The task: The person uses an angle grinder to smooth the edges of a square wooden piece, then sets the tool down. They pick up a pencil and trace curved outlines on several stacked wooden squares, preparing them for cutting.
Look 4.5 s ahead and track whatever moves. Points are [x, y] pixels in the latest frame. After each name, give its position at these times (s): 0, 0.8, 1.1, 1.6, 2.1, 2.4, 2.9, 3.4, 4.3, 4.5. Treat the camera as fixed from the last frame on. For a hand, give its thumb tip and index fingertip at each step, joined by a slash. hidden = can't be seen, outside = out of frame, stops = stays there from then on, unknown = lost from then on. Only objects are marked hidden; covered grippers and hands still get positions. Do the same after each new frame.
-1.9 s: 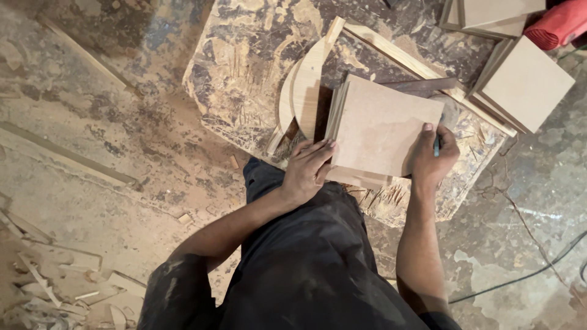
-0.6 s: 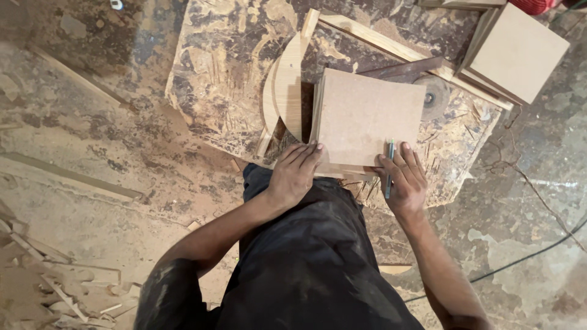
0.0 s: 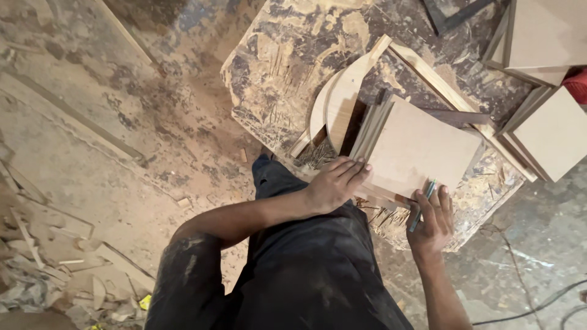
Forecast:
blue pencil: [422, 205] [422, 204] [419, 204] [416, 203] [432, 207] [469, 171] stops
wooden template with a rounded corner: [422, 151] [425, 148] [423, 154] [417, 152] [416, 154] [413, 152] stops
left hand: [356, 181]/[367, 165] [393, 128]/[385, 111] [389, 131]/[384, 116] [383, 131]/[380, 115] [384, 128]/[379, 110] [385, 123]/[379, 107] [383, 123]/[378, 109] [384, 122]/[379, 108] [387, 120]/[383, 108] [394, 134]/[391, 105]
right hand: [416, 199]/[419, 192] [419, 197]/[420, 189] [418, 197]/[419, 190] [414, 196]/[415, 189] [420, 195]/[434, 188] [463, 160]/[469, 153] [461, 155]/[461, 150] [461, 153]/[459, 150] stops

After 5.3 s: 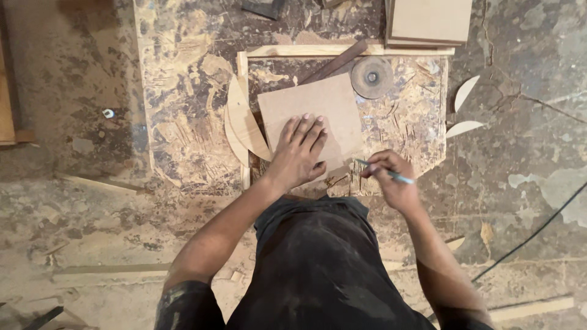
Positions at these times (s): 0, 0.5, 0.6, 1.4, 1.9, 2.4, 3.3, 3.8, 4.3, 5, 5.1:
blue pencil: [387, 172] [371, 164] [380, 156] [394, 130] [365, 165] [381, 151] [379, 110] [384, 107] [362, 150] [401, 109] [403, 120]
wooden template with a rounded corner: [309, 124] [310, 123] [310, 121] [309, 122] [310, 122] [310, 122] [306, 121] [306, 122] [290, 130] [307, 111] [304, 114]
square wooden board: [314, 126] [314, 126] [314, 126] [314, 126] [314, 126] [314, 126] [314, 126] [314, 126] [307, 127] [341, 92] [344, 98]
left hand: [324, 164]/[322, 131] [323, 166]/[322, 133] [324, 166]/[323, 133] [325, 165]/[323, 133] [324, 167]/[323, 135] [325, 167]/[323, 134] [321, 165]/[321, 132] [319, 164]/[319, 133] [288, 155]/[263, 128] [288, 117]/[254, 108] [287, 123]/[255, 114]
right hand: [375, 161]/[372, 161] [360, 161]/[360, 159] [367, 152]/[366, 151] [378, 126]/[374, 130] [352, 161]/[349, 158] [365, 146]/[362, 146] [371, 110]/[367, 115] [368, 108]/[364, 110] [347, 146]/[344, 142] [384, 104]/[375, 101] [389, 108]/[380, 105]

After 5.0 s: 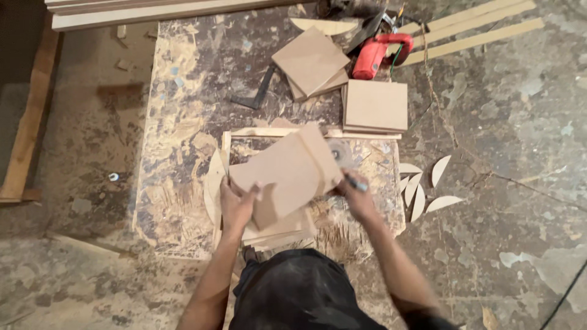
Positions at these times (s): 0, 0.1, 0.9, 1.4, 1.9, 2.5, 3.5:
blue pencil: [354, 182] [355, 192] [333, 198] [319, 201] [309, 206] [304, 215] [313, 172]
square wooden board: [301, 167] [302, 172] [378, 107] stops
left hand: [257, 186]/[231, 177] [257, 191]/[231, 183] [253, 208]/[228, 191] [270, 234]/[239, 200] [260, 229]/[237, 195] [254, 204]/[240, 150] [265, 222]/[236, 195]
right hand: [338, 178]/[332, 175] [342, 181]/[336, 178] [399, 120]/[414, 117] [299, 207]/[316, 187] [296, 220]/[313, 186] [284, 234]/[309, 200] [291, 207]/[310, 173]

